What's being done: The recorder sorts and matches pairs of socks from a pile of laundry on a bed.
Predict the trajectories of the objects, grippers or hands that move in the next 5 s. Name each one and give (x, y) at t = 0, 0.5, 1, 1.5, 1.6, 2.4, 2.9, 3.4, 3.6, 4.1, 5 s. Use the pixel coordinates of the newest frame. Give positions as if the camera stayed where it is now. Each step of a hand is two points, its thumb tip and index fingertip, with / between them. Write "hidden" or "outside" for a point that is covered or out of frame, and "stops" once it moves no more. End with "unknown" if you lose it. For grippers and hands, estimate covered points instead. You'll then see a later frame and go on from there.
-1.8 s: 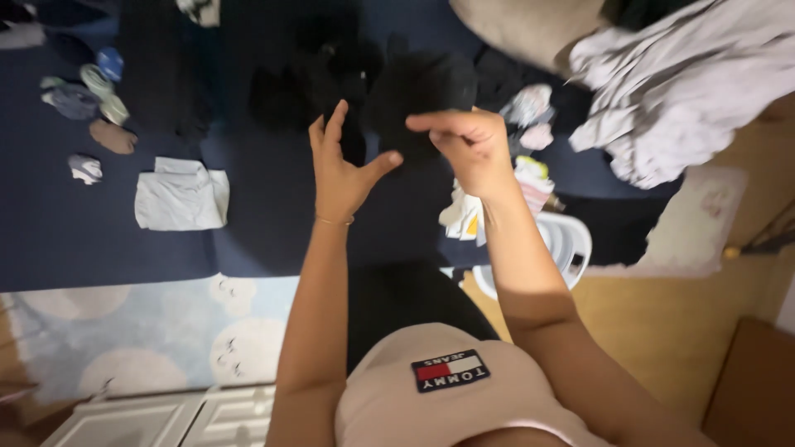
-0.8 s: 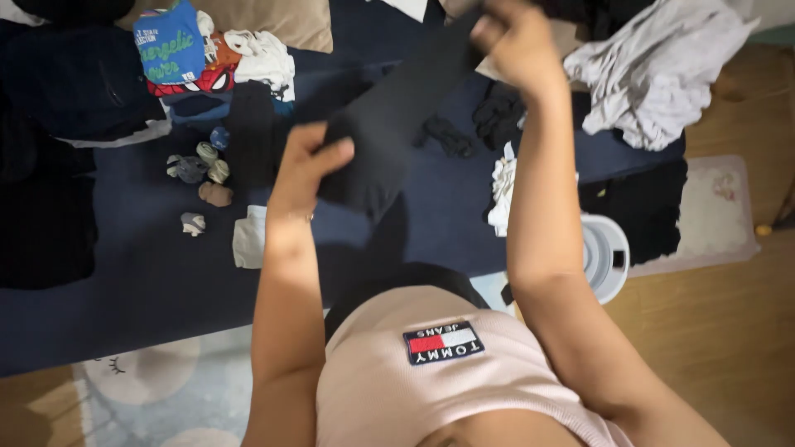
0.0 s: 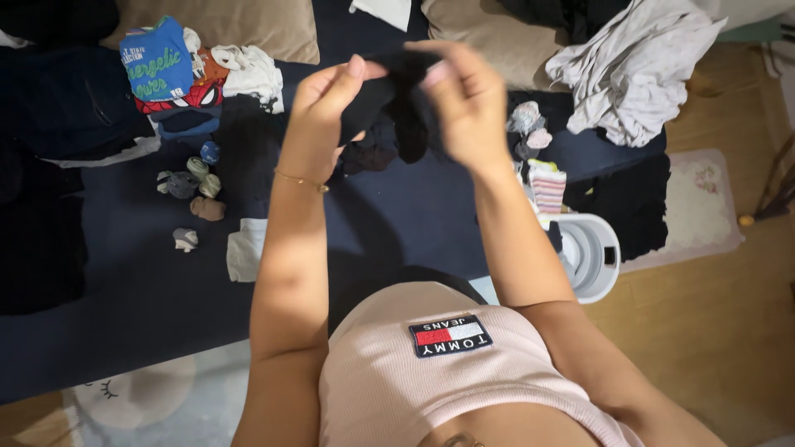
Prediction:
black Nautica sock: (379, 89) (376, 43) (373, 77) (365, 65) (359, 83) (375, 111) (367, 117) (374, 137) (377, 147) (371, 177) (361, 158)
dark charcoal sock: (414, 134) (446, 160) (443, 107) (430, 135) (423, 140) (415, 149) (410, 161) (405, 172) (408, 187) (411, 182) (417, 173)
left hand: (357, 65)/(381, 75) (352, 90)/(345, 23) (350, 144)/(350, 101) (347, 106)/(336, 87) (359, 86)/(351, 84) (369, 131)/(362, 118) (357, 145)/(356, 127) (351, 147)/(343, 142) (341, 152)/(346, 141) (346, 174)/(357, 153) (353, 164)/(353, 129)
right hand: (431, 74)/(427, 59) (436, 45)/(388, 83) (445, 26)/(425, 5) (412, 44)/(408, 32) (391, 69)/(390, 64) (405, 111)/(395, 106) (389, 123)/(399, 126) (399, 137)/(388, 123) (402, 143)/(388, 139) (380, 165)/(369, 156) (391, 139)/(389, 143)

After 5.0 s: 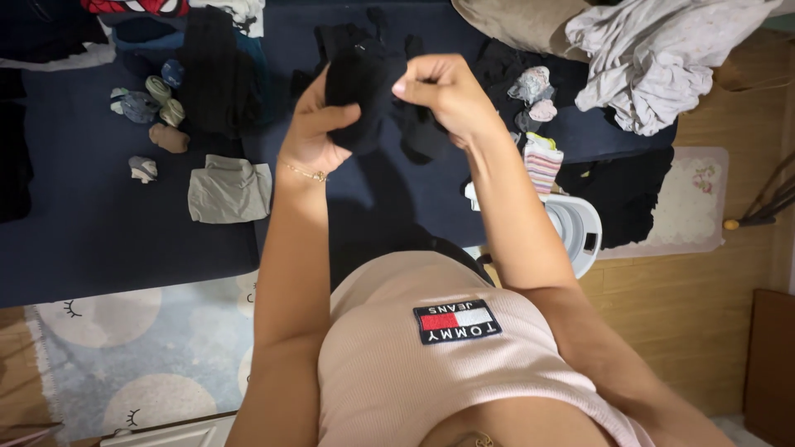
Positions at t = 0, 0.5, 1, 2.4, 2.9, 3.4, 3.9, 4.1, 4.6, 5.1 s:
black Nautica sock: (360, 97) (434, 66) (414, 72) (343, 122) stops
dark charcoal sock: (422, 134) (472, 106) (471, 120) (410, 118) (382, 135) stops
navy sock with white logo: hidden hidden hidden hidden (377, 67) (405, 41) (455, 39) (466, 60) (474, 69) (494, 64)
left hand: (350, 107)/(357, 61) (316, 68)/(318, 100) (267, 72)/(282, 85) (358, 87)/(347, 73) (269, 34)/(254, 29) (390, 39)/(383, 31) (435, 69)/(437, 57) (451, 75)/(458, 65) (471, 85)/(471, 61) (485, 70)/(485, 58)
right hand: (401, 82)/(397, 87) (570, 0)/(562, 8) (557, 31)/(549, 26) (375, 137)/(381, 138) (384, 69)/(389, 65) (423, 56)/(427, 46) (463, 44)/(472, 25) (459, 71)/(468, 53) (471, 87)/(473, 78) (498, 77)/(500, 73)

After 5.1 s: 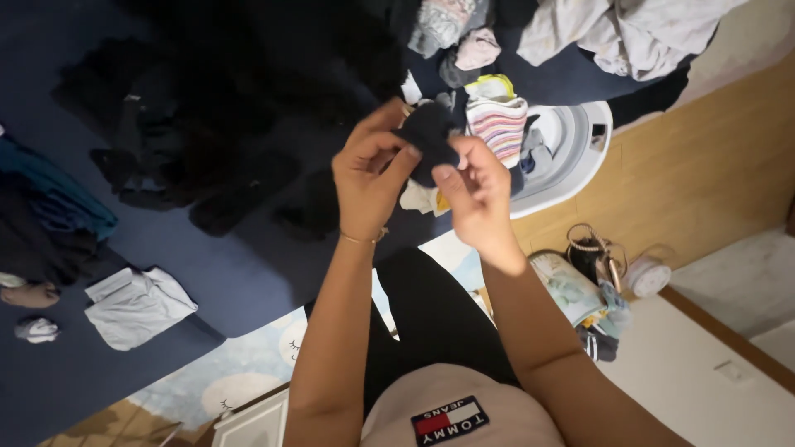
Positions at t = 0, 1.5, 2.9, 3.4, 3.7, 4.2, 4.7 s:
navy sock with white logo: (429, 139) (488, 115) hidden hidden hidden hidden hidden
black sock with small white mark: hidden hidden (136, 96) (192, 217) (280, 244) (269, 222) (269, 222)
left hand: (417, 157)/(411, 138) (452, 74)/(464, 89) (142, 134)/(110, 125) (171, 221)/(179, 219) (245, 280)/(246, 276) (232, 193)/(213, 178) (248, 182)/(238, 175)
right hand: (442, 163)/(442, 154) (490, 124)/(502, 108) (229, 102)/(219, 90) (205, 185)/(192, 173) (311, 192)/(310, 193) (303, 167)/(306, 160) (251, 115)/(249, 116)

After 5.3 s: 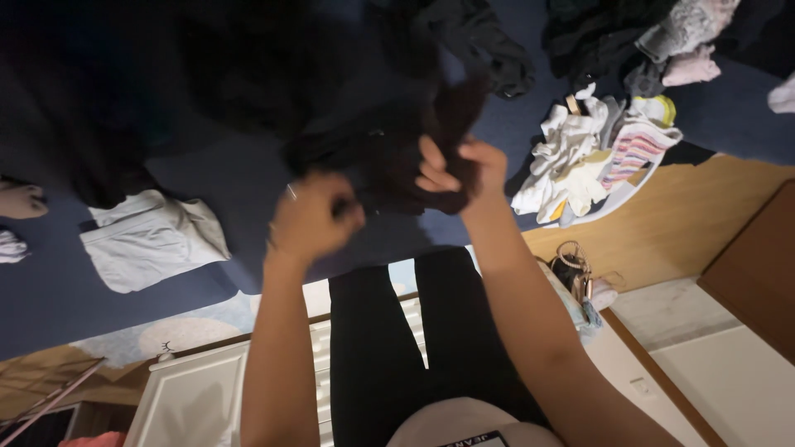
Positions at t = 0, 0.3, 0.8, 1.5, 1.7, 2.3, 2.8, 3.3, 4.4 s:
dark brown sock: (445, 143) (461, 158) (449, 138) (420, 138) (413, 139) (319, 66) stops
black sock with white stitched logo: hidden hidden hidden (282, 113) (270, 160) (313, 182) (337, 195) (372, 204) (449, 195)
left hand: (359, 204)/(344, 191) (292, 3)/outside outside (297, 158)/(277, 144) (265, 169)/(270, 159) (318, 186)/(316, 172) (300, 180)/(318, 181) (347, 215)/(332, 210) (407, 202)/(418, 180)
right hand: (466, 145)/(432, 130) (484, 141)/(454, 148) (498, 112)/(435, 105) (414, 147)/(387, 121) (435, 128)/(394, 94) (329, 178)/(319, 157) (364, 195)/(343, 179) (410, 202)/(414, 203) (476, 201)/(470, 168)

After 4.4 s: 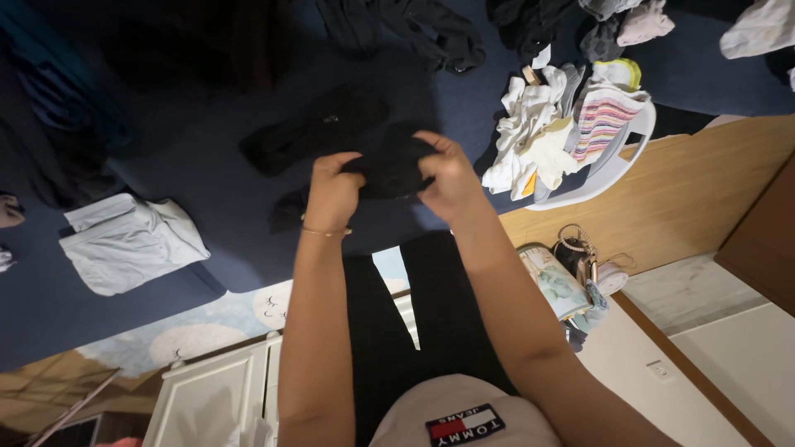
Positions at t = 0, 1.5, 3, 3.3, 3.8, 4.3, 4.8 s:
black sock with white stitched logo: (391, 168) (374, 163) (365, 182) (348, 194) (356, 262) (304, 428) outside
left hand: (354, 179)/(362, 157) (347, 191)/(338, 182) (325, 195)/(328, 200) (334, 200)/(344, 214) (319, 264)/(318, 243) (269, 442)/(274, 427) outside
right hand: (416, 170)/(406, 139) (407, 162)/(406, 150) (410, 110)/(403, 117) (340, 219)/(340, 171) (389, 267)/(374, 248) (313, 418)/(303, 416) outside

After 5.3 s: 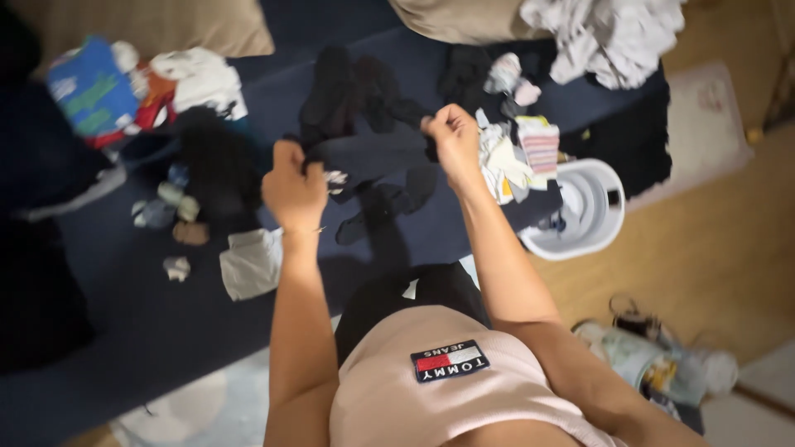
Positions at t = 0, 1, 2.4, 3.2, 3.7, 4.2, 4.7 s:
black Nautica sock: (360, 184) (360, 184) (417, 103) (403, 146) (399, 155) (393, 150) (394, 141)
black sock with white stitched logo: (370, 154) (383, 128) (423, 83) (409, 137) (400, 147) (389, 141) (397, 137)
left hand: (311, 158)/(301, 159) (354, 129)/(354, 126) (410, 88)/(408, 66) (381, 146)/(385, 134) (388, 148)/(380, 149) (362, 140)/(360, 126) (388, 149)/(385, 138)
right hand: (426, 119)/(433, 130) (411, 123)/(412, 110) (429, 108)/(426, 80) (432, 128)/(429, 127) (415, 143)/(426, 143) (402, 147)/(404, 137) (407, 130)/(409, 120)

